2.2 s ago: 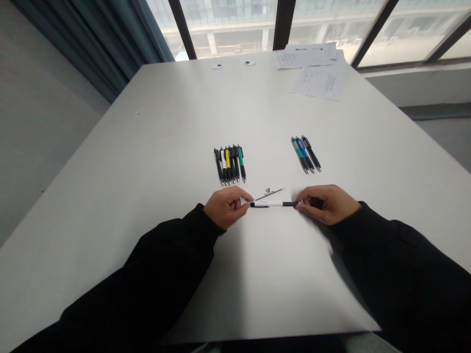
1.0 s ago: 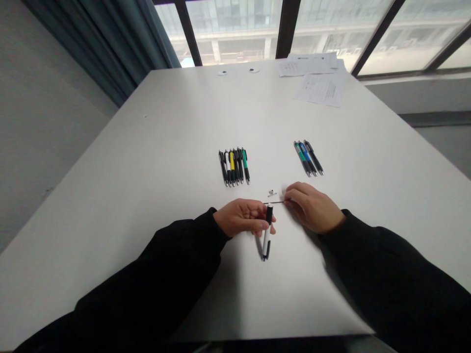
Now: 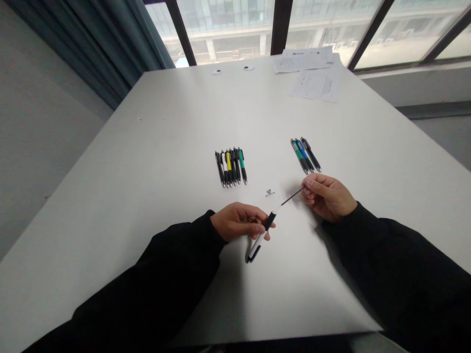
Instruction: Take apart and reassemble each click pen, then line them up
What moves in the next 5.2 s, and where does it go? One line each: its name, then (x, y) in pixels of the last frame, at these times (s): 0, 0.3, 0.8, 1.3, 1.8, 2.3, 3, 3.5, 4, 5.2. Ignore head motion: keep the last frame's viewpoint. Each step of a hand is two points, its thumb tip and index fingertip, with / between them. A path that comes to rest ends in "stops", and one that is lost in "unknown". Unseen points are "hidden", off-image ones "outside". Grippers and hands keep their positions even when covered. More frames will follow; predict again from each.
white click pen with black grip: (262, 237) (261, 237) (263, 234) (263, 234) (266, 231) (269, 231) (268, 237) (266, 238) (262, 237) (262, 238)
thin ink refill: (292, 196) (291, 198) (279, 210) (276, 205) (274, 200) (269, 200) (268, 205) hidden hidden hidden
small pen spring: (270, 195) (270, 195) (270, 195) (270, 195) (270, 195) (270, 195) (268, 195) (275, 199) (281, 200) (278, 209)
right hand: (305, 182)/(306, 187) (305, 181)/(306, 187) (281, 205)/(283, 209) (279, 206)/(286, 212) (277, 207)/(274, 199) (276, 201)/(275, 201) (272, 203)/(270, 199) (277, 203)/(278, 204) (287, 199)/(283, 201) (277, 210)/(276, 208)

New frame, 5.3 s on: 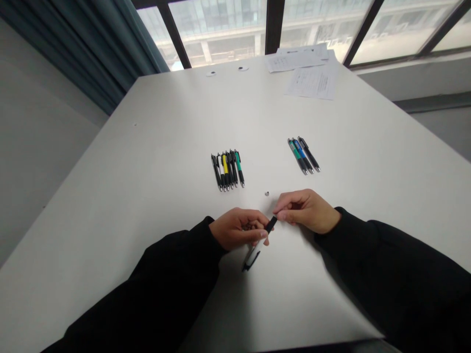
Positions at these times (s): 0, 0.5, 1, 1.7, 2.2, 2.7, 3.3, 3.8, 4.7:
white click pen with black grip: (261, 243) (262, 241) (264, 241) (259, 242) (256, 245) (257, 245) (256, 243) (257, 246) (264, 217)
silver cone pen tip: (266, 193) (266, 193) (266, 196) (277, 212) (278, 219) (278, 219) hidden hidden (288, 239)
left hand: (272, 236)/(270, 234) (270, 235)/(270, 233) (270, 231)/(272, 230) (269, 234)/(271, 234) (272, 236)/(268, 238) (270, 236)/(268, 237) (271, 236)/(267, 238) (273, 241)/(267, 240) (261, 216)/(258, 210)
right hand: (276, 219)/(276, 215) (278, 214)/(276, 213) (269, 200)/(265, 196) (277, 215)/(272, 211) (278, 224)/(280, 223) (275, 219)/(282, 223) (276, 213)/(284, 223) (270, 217)/(293, 223) (272, 225)/(267, 213)

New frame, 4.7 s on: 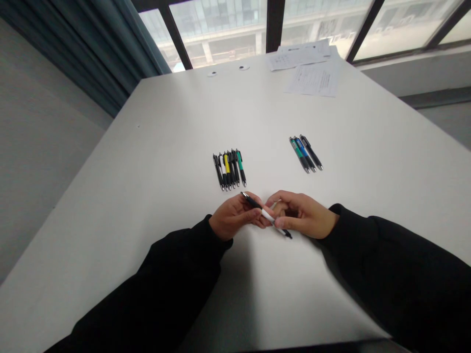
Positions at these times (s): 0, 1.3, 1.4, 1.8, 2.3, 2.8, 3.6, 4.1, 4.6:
white click pen with black grip: (266, 215) (283, 212) (272, 201) (247, 190) (289, 160) (295, 156) (296, 155) (297, 155) (293, 154)
left hand: (263, 214)/(260, 208) (292, 239)/(282, 234) (284, 224)/(274, 222) (273, 204)/(263, 206) (269, 200)/(264, 211) (270, 204)/(264, 215) (270, 208)/(265, 218) (270, 208)/(265, 218) (284, 235)/(267, 237)
right hand: (274, 223)/(269, 211) (285, 177)/(274, 200) (283, 187)/(278, 202) (268, 220)/(273, 224) (294, 175)/(300, 182) (298, 171)/(304, 178) (302, 172)/(306, 178) (300, 171)/(306, 180) (248, 194)/(260, 187)

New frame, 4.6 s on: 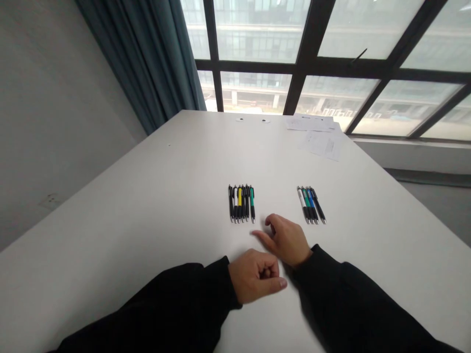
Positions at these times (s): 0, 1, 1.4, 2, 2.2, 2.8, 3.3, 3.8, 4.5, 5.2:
green click pen with black grip: (252, 204) (271, 227) (272, 223) (271, 222) (271, 224) (272, 226) (272, 227) (272, 231) (273, 233) (271, 281)
silver cone pen tip: (253, 222) (292, 228) (295, 224) (295, 223) (296, 225) (296, 226) (297, 229) (299, 231) (301, 234) (288, 250)
left hand: (288, 285)/(270, 284) (252, 225)/(247, 226) (250, 223)/(245, 222) (249, 220)/(244, 223) (249, 220)/(243, 228) (248, 219)/(243, 234) (249, 219)/(244, 238) (248, 220)/(242, 245) (248, 220)/(245, 248) (285, 275)/(276, 275)
right hand: (255, 232)/(267, 227) (292, 232)/(293, 228) (296, 227)/(297, 223) (296, 224)/(296, 225) (297, 223)/(297, 228) (299, 222)/(300, 235) (298, 221)/(302, 241) (299, 220)/(305, 248) (301, 221)/(306, 251) (282, 234)/(297, 259)

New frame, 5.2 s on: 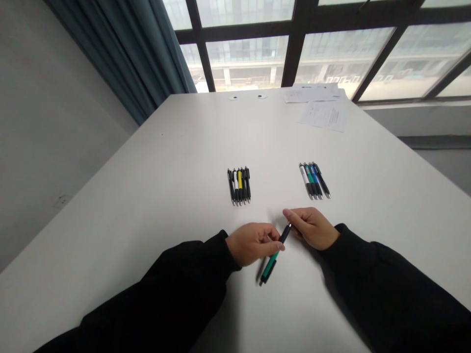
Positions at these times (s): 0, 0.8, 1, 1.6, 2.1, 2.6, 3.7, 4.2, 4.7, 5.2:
silver cone pen tip: (290, 226) (284, 227) (285, 225) (284, 226) (285, 226) (285, 228) (283, 221) (285, 214) hidden hidden
left hand: (288, 249)/(279, 249) (286, 252)/(282, 246) (286, 255)/(282, 247) (285, 255)/(280, 247) (284, 256)/(280, 248) (284, 256)/(280, 248) (282, 250)/(279, 229) stops
right hand: (283, 211)/(299, 233) (285, 228)/(279, 230) (284, 230)/(278, 223) (285, 230)/(278, 225) (284, 233)/(278, 226) (284, 235)/(280, 233) (281, 228)/(279, 225) (285, 219)/(285, 217) (283, 220)/(276, 220) (285, 218)/(281, 220)

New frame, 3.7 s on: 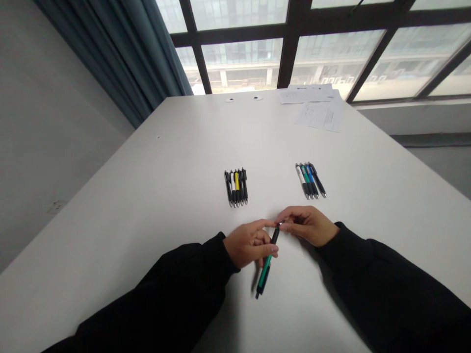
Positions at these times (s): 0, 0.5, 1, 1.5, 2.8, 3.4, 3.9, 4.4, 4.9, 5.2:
green click pen with black grip: (268, 260) (268, 261) (267, 260) (268, 260) (264, 262) (265, 262) (266, 262) (266, 263) (262, 263) (263, 251)
thin ink refill: hidden hidden hidden hidden (277, 223) (278, 222) (279, 223) (294, 214) (287, 232) (287, 233)
left hand: (281, 251)/(277, 230) (281, 250)/(278, 230) (280, 248)/(276, 229) (280, 248)/(277, 229) (277, 252)/(275, 232) (278, 252)/(275, 232) (278, 253)/(276, 231) (279, 256)/(279, 235) (276, 252)/(273, 231) (273, 236)/(264, 220)
right hand: (279, 228)/(277, 225) (283, 219)/(283, 217) (281, 221)/(275, 220) (282, 218)/(279, 220) (290, 222)/(288, 220) (289, 222)/(287, 220) (289, 219)/(295, 226) (304, 201)/(306, 205) (297, 233)/(300, 233) (296, 231)/(295, 233)

